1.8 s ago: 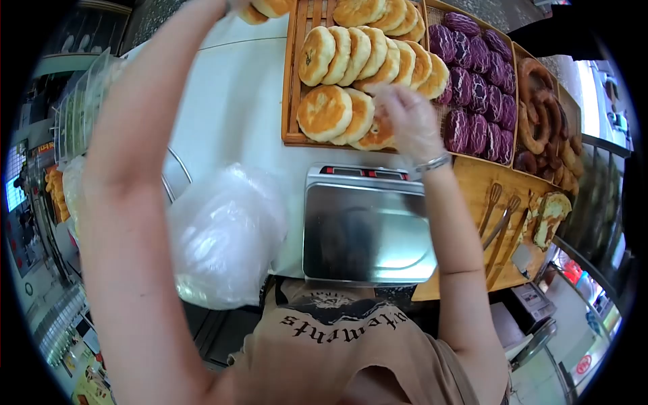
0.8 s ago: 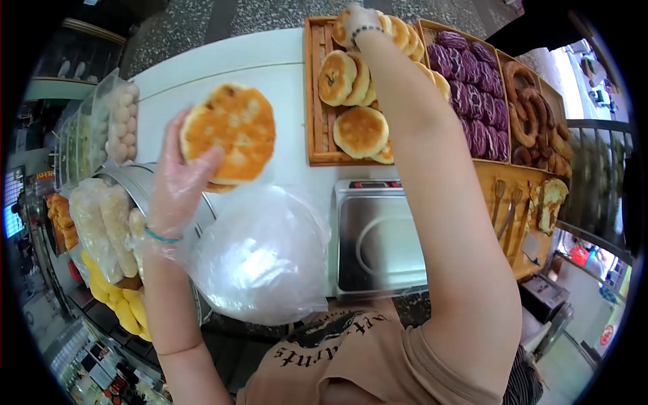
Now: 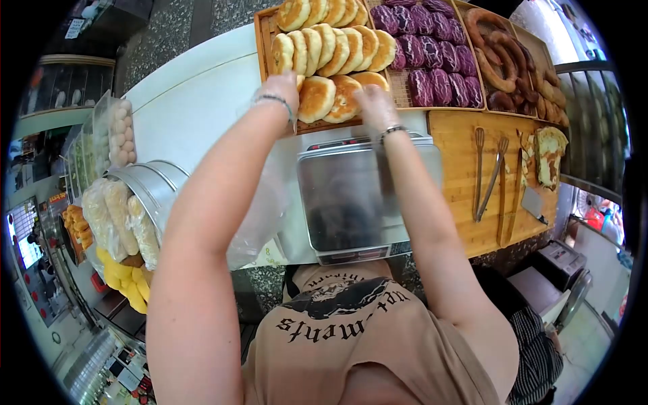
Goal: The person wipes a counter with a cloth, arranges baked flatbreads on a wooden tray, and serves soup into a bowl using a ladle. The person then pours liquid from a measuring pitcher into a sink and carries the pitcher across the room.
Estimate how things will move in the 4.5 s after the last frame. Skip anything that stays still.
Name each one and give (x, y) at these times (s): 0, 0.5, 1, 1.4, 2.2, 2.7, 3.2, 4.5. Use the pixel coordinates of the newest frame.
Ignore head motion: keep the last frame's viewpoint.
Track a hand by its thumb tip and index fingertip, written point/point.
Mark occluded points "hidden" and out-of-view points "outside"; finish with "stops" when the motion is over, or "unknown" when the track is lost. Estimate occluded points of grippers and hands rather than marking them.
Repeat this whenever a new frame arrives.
pair of golden flatbreads: (298, 89) (301, 91) (310, 90) (337, 87) (322, 104) (308, 94) (273, 161) hidden
round golden flatbread: (315, 99) (319, 98) (325, 94) (351, 93) (330, 91) (319, 124) (304, 169) hidden
round golden flatbread: (342, 99) (349, 94) (340, 99) (369, 96) (350, 101) hidden hidden hidden
left hand: (291, 93)/(286, 79) (307, 107)/(293, 92) (314, 104)/(303, 91) (345, 103)/(324, 85) (335, 117)/(302, 88) (334, 101)/(307, 85) (349, 238)/(315, 207) (205, 393)/(206, 391)
right hand: (356, 89)/(361, 94) (360, 89)/(374, 86) (341, 94)/(354, 89) (375, 86)/(388, 79) (350, 79)/(357, 70) (339, 98)/(338, 70) (324, 156)/(306, 119) (188, 385)/(190, 384)

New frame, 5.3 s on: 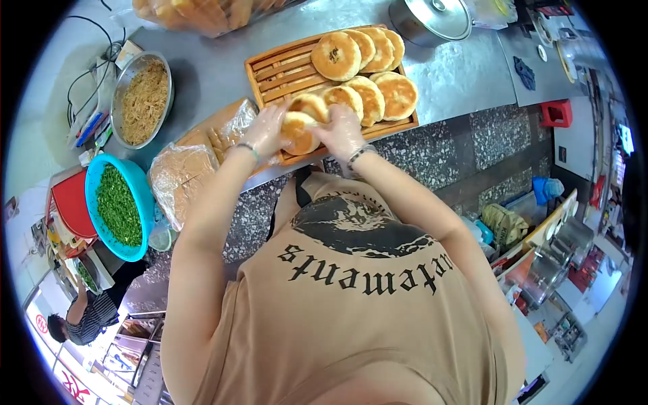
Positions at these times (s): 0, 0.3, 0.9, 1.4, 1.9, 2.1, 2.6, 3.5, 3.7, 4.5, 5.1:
stack of golden flatbreads: (301, 129) (283, 132) (284, 124) (297, 141) (244, 255) (240, 340) (231, 380) outside outside outside (287, 402)
browned round flatbread: (344, 103) (344, 103) (329, 114) (299, 123) (231, 180) (209, 297) (213, 356) hidden hidden hidden (297, 398)
left hand: (289, 146)/(287, 101) (286, 147)/(270, 103) (266, 124)/(274, 118) (275, 148)/(277, 138) (232, 272)/(225, 241) (236, 352)/(225, 331) (232, 383)/(228, 373) (229, 403)/(236, 402) outside outside (287, 398)/(295, 401)
right hand: (313, 127)/(330, 118) (289, 149)/(292, 121) (341, 112)/(351, 95) (308, 124)/(312, 114) (232, 213)/(217, 193) (214, 322)/(198, 313) (213, 370)/(210, 366) outside/(227, 403) outside outside (282, 401)/(280, 400)

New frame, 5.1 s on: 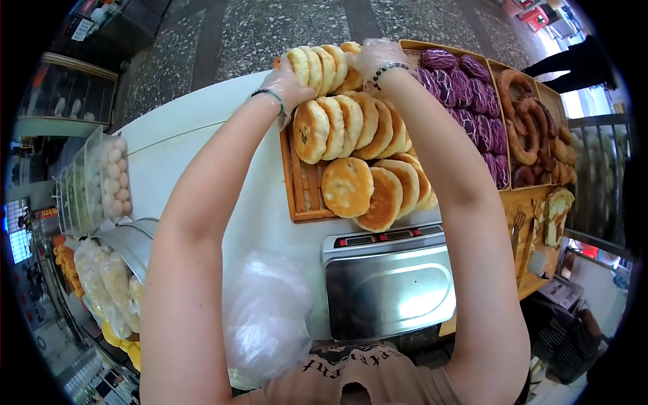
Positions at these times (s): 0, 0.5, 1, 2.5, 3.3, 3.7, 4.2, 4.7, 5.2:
stack of golden flatbreads: (313, 70) (299, 71) (296, 76) (307, 86) (307, 86) (281, 84) (264, 89) hidden hidden
browned round flatbread: (282, 65) (272, 72) (263, 79) outside outside (186, 378) (177, 384) outside outside
left hand: (309, 90)/(289, 55) (293, 89)/(291, 65) (262, 85)/(266, 83) outside outside/(191, 400) (188, 402)/(176, 374) outside/(165, 380) outside outside
right hand: (347, 57)/(368, 47) (305, 60)/(311, 38) (288, 66)/(308, 50) outside/(404, 388) (234, 91)/(255, 40) (291, 70)/(289, 49) (269, 73)/(282, 36) unknown

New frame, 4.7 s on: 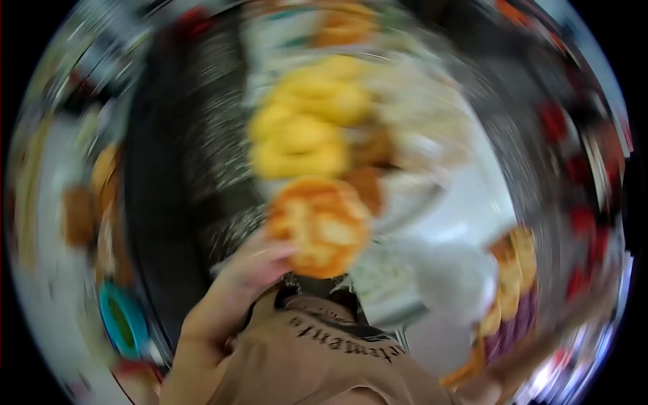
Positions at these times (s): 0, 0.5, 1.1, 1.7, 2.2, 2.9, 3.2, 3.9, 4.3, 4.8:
browned round flatbread: (318, 227) (111, 192) (101, 187) (107, 176) (107, 178) (99, 185) stops
left hand: (295, 247)/(310, 209) (100, 205)/(109, 188) (94, 183)/(95, 184) (105, 173)/(99, 180) (104, 175)/(99, 188) (111, 197)/(111, 204) (103, 198)/(105, 206) (108, 185)/(112, 193) (90, 194)/(93, 201) (87, 191)/(88, 195)
right hand: (596, 261)/(613, 248) (116, 121)/(141, 85) (125, 134)/(127, 135) (99, 166)/(104, 165) (100, 154)/(100, 153) (121, 149)/(119, 150) (109, 156)/(111, 154) (92, 169)/(95, 170) (72, 167)/(72, 169) (57, 187)/(56, 184)

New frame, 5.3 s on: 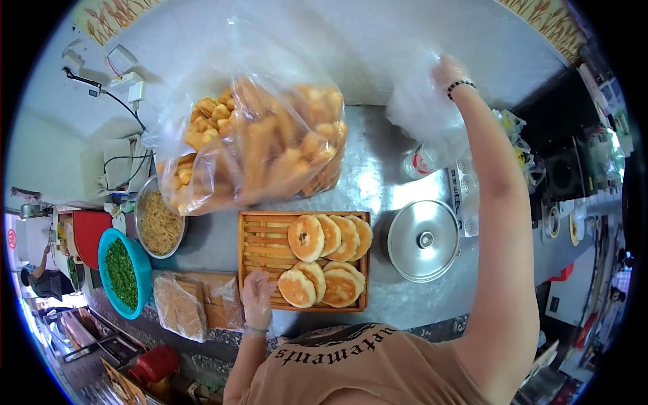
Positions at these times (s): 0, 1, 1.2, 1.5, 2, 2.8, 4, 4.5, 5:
bag of fried dough sticks: (258, 142) (250, 158) (248, 158) (247, 159) (244, 163) (256, 187) (267, 141) (266, 117) (256, 118)
clear plastic bag: (423, 99) (451, 95) stops
whitish bundled plastic bag: hidden (275, 81) (328, 97) (371, 102) (357, 110) (327, 128) stops
clear plastic bag: hidden (168, 121) (168, 121) (168, 121) (168, 121) (225, 86) (366, 91) hidden hidden
left hand: (265, 283)/(262, 273) (206, 184)/(205, 182) (205, 187)/(203, 187) (212, 184)/(212, 182) (200, 193)/(196, 185) (207, 245)/(208, 239) (195, 43)/(194, 46) (212, 76)/(210, 47) (210, 139)/(174, 141)
right hand: (433, 68)/(439, 64) (288, 84)/(289, 74) (339, 77)/(340, 68) (392, 79)/(398, 68) (196, 89)/(189, 69) (232, 81)/(223, 60) (261, 220)/(240, 212) (278, 167)/(266, 162) (211, 127)/(219, 115)

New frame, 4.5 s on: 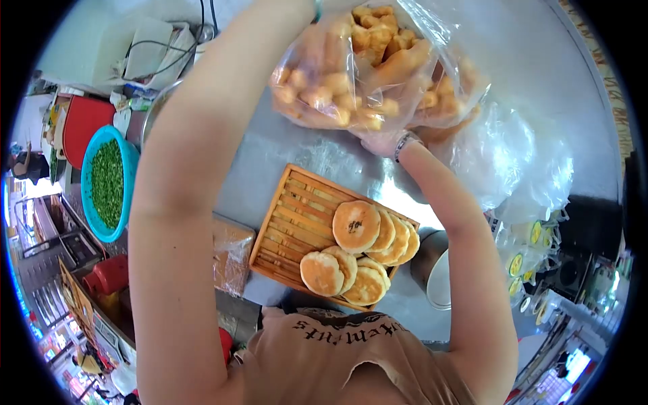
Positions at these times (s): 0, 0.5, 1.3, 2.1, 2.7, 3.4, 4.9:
bag of fried dough sticks: (375, 76) (370, 75) (342, 93) (354, 108) stops
steel pot with lid: (437, 271) (437, 271) (437, 271) (437, 271) (454, 266) (452, 292) (459, 323)
left hand: (391, 2)/outside (320, 70)/(261, 46) (290, 64)/(225, 50) (275, 164)/(261, 140) (274, 218)/(275, 205) (431, 282)/(447, 257) (272, 274)/(265, 264)
right hand: (361, 136)/(349, 123) (338, 58)/(348, 48) (429, 88)/(444, 67) (391, 321)/(394, 312) (441, 293)/(438, 291) (445, 322)/(441, 319) (407, 296)/(412, 285)

